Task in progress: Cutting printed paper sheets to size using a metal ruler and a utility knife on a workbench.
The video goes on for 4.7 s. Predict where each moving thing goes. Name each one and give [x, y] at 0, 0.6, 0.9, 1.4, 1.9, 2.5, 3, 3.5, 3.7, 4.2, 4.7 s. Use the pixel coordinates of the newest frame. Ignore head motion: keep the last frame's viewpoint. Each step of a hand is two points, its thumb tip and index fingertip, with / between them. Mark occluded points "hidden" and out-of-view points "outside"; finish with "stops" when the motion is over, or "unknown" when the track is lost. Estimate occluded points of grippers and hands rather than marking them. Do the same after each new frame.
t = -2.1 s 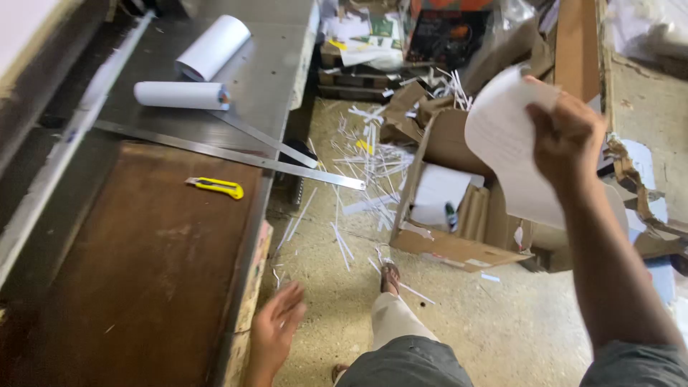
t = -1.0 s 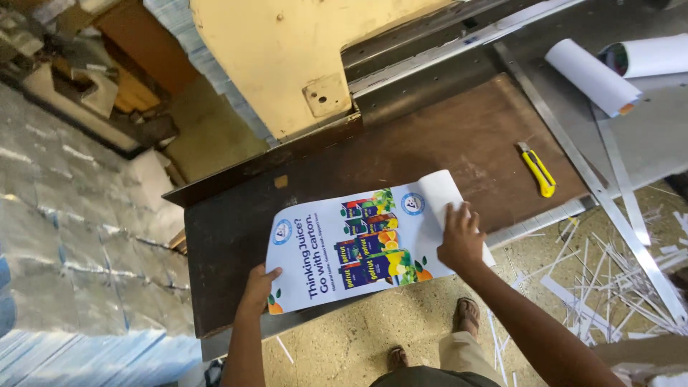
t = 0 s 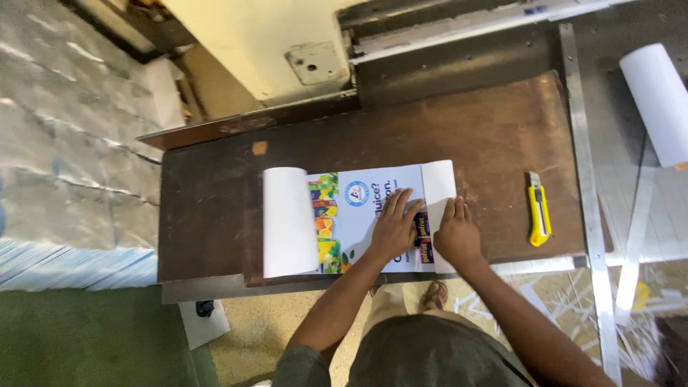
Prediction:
long steel ruler: [590, 204] [590, 204] [580, 165] [522, 169] [466, 213] [487, 180] [503, 230] stops
short steel ruler: [636, 226] [636, 226] [636, 226] [636, 226] [636, 226] [636, 226] [636, 226] [627, 202] [665, 233] [376, 207] [350, 214]
yellow utility knife: [537, 210] [537, 210] [537, 210] [537, 210] [537, 210] [537, 210] [538, 191] [638, 268] [663, 309] [388, 301] [365, 284]
curled juice poster sheet: [358, 219] [370, 216] [377, 218] [391, 199] [390, 201] [390, 201] [389, 199] [376, 202] [381, 198] [373, 199] [374, 193]
left hand: [410, 224]/[421, 201] [475, 259]/[482, 205] [491, 255]/[497, 208] [488, 249]/[505, 205] [489, 248]/[505, 204] [494, 250]/[485, 191] [409, 212]/[397, 175] [366, 205]/[354, 172] [358, 207]/[347, 171] [351, 213]/[340, 169] [346, 212]/[340, 168]
right hand: [446, 232]/[452, 200] [530, 214]/[546, 203] [589, 291]/[601, 284] [548, 322]/[556, 323] [521, 332]/[536, 338] [515, 299]/[527, 306] [533, 206]/[552, 198] [619, 263]/[640, 265] [645, 297]/[655, 322] [381, 297]/[390, 306] [353, 284]/[369, 280]

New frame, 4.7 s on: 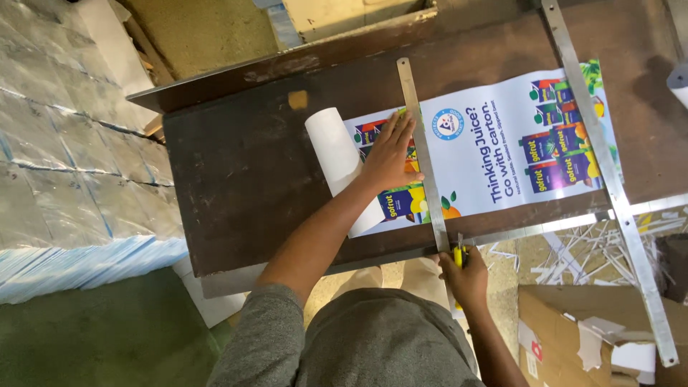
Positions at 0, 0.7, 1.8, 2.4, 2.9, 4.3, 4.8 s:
short steel ruler: [427, 177] [437, 168] [443, 163] [447, 161] [441, 168] [419, 191] [417, 179]
yellow utility knife: [459, 255] [461, 251] [461, 250] [462, 249] [472, 246] [447, 195] [470, 251]
curled juice poster sheet: [462, 151] [469, 151] [466, 146] [467, 147] [464, 145] [465, 152] [373, 172]
right hand: [443, 256]/[458, 249] [436, 248]/[442, 247] [445, 245]/[446, 248] [437, 247]/[442, 247] [449, 244]/[466, 257] [449, 211]/[445, 187] [434, 264]/[475, 248]

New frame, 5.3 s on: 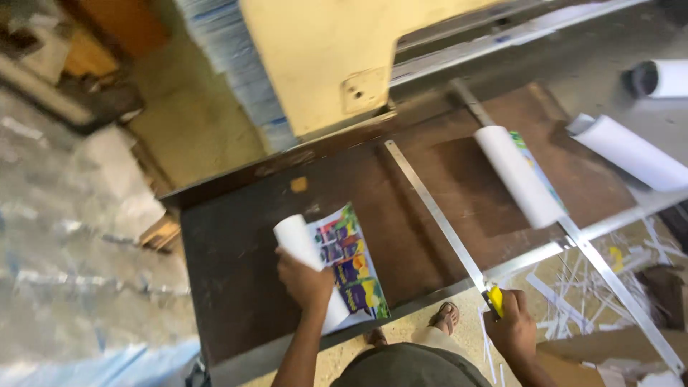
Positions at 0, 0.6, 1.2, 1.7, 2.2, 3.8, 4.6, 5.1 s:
long steel ruler: [570, 228] [570, 228] [570, 228] [570, 228] [550, 214] [565, 215] stops
short steel ruler: [439, 218] [556, 187] [543, 141] [583, 183] stops
yellow utility knife: [495, 300] [604, 256] [569, 177] [574, 171] [579, 165] stops
curled juice poster sheet: [333, 269] [298, 271] [414, 262] [541, 205] [606, 88] stops
curled juice poster piece: [520, 176] [520, 176] [520, 176] [520, 176] [500, 182] outside hidden hidden
rolled juice poster sheet: hidden hidden hidden hidden hidden outside [599, 379] outside
left hand: [328, 267]/[277, 250] [310, 268]/[275, 264] [470, 242]/[425, 238] [649, 207]/[602, 183] [531, 214]/[490, 217] [545, 357]/[536, 346] outside/[478, 384] outside
right hand: [498, 313]/[500, 296] [611, 266]/[617, 256] [567, 188]/[595, 176] [640, 198]/[612, 211] [600, 242]/[594, 231] outside outside outside

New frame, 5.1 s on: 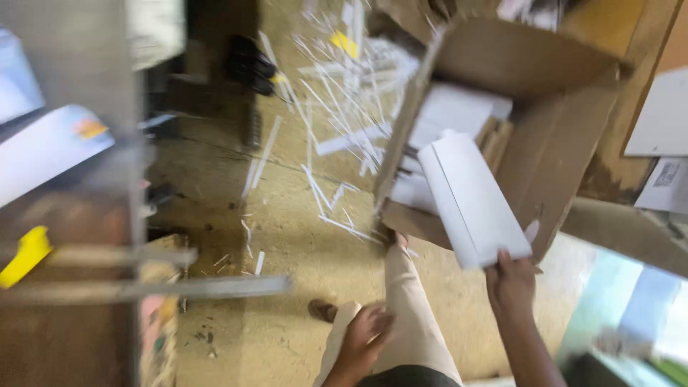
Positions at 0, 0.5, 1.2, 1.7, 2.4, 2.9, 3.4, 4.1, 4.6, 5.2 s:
long steel ruler: [134, 290] [134, 290] [134, 290] [134, 290] [39, 275] [58, 295] [75, 314] [57, 307] [60, 298] [99, 325]
short steel ruler: [102, 256] [102, 256] [102, 256] [102, 256] [102, 256] [102, 256] [102, 256] [102, 256] [102, 256] [34, 238]
rolled juice poster sheet: [471, 200] outside outside outside [79, 386] [85, 366] [106, 357] [84, 346] [70, 358] outside
left hand: [391, 335]/[383, 306] outside outside outside outside outside [17, 359]/outside outside [29, 359]/outside outside
right hand: [493, 255]/[520, 242] outside outside [46, 349]/[52, 328] [153, 307]/[163, 306] unknown

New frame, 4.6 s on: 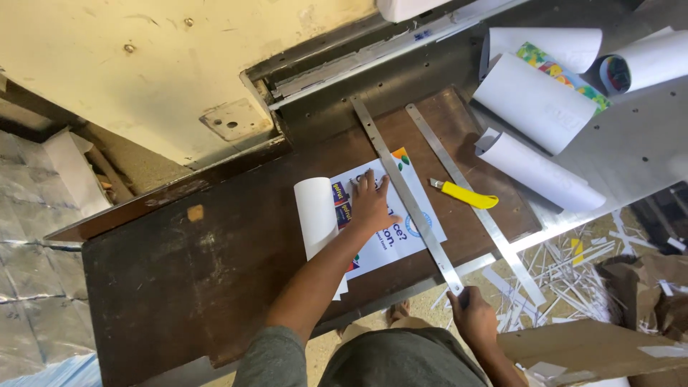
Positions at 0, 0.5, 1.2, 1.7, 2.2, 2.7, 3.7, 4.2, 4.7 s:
long steel ruler: [409, 199] [417, 237] stops
short steel ruler: [477, 207] [451, 173] [443, 176] [298, 249] [272, 261] [269, 257] stops
yellow utility knife: [466, 195] [460, 193] [495, 274] [317, 349] [304, 332] [303, 321] stops
rolled juice poster sheet: [368, 224] [361, 223] [313, 223] [296, 225] [285, 229] [294, 224] stops
left hand: [401, 218]/[384, 175] [376, 238]/[353, 205] [260, 271]/[264, 216] [258, 252]/[247, 222] [255, 263]/[236, 218] [257, 259]/[241, 212] stops
right hand: [449, 296]/[463, 303] [456, 199]/[460, 186] [485, 282]/[494, 252] [310, 347]/[319, 325] [291, 328]/[297, 330] [286, 321]/[290, 326] [275, 321]/[279, 329] [276, 322]/[282, 329] [282, 321]/[287, 326]

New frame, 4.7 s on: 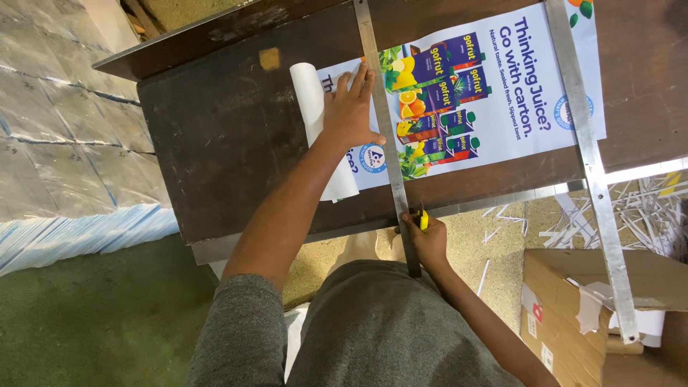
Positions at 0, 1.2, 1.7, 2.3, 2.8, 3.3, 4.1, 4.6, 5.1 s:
short steel ruler: [386, 138] [386, 139] [388, 143] [387, 147] [385, 148] [386, 151] [443, 134] [472, 149] [472, 149]
yellow utility knife: [424, 220] [423, 220] [408, 81] [385, 60] [386, 81] [418, 213] [492, 205] [518, 211] [658, 144]
rolled juice poster sheet: [447, 101] [447, 100] [431, 98] [403, 94] [394, 96] [292, 135] [287, 202] [561, 298] outside
left hand: [384, 142]/[370, 72] [385, 145]/[369, 72] [388, 152]/[370, 75] [388, 149]/[371, 73] [384, 143]/[369, 73] [381, 153]/[369, 74] [307, 174]/[284, 158] [415, 218]/[433, 205] [514, 169]/[507, 153]
right hand: [404, 216]/[405, 222] [403, 217]/[405, 227] [406, 102]/[421, 81] [384, 76]/[384, 54] [386, 99]/[387, 78] [425, 226]/[421, 197] [478, 206]/[500, 203] [475, 212]/[486, 203] [638, 132]/[657, 147]

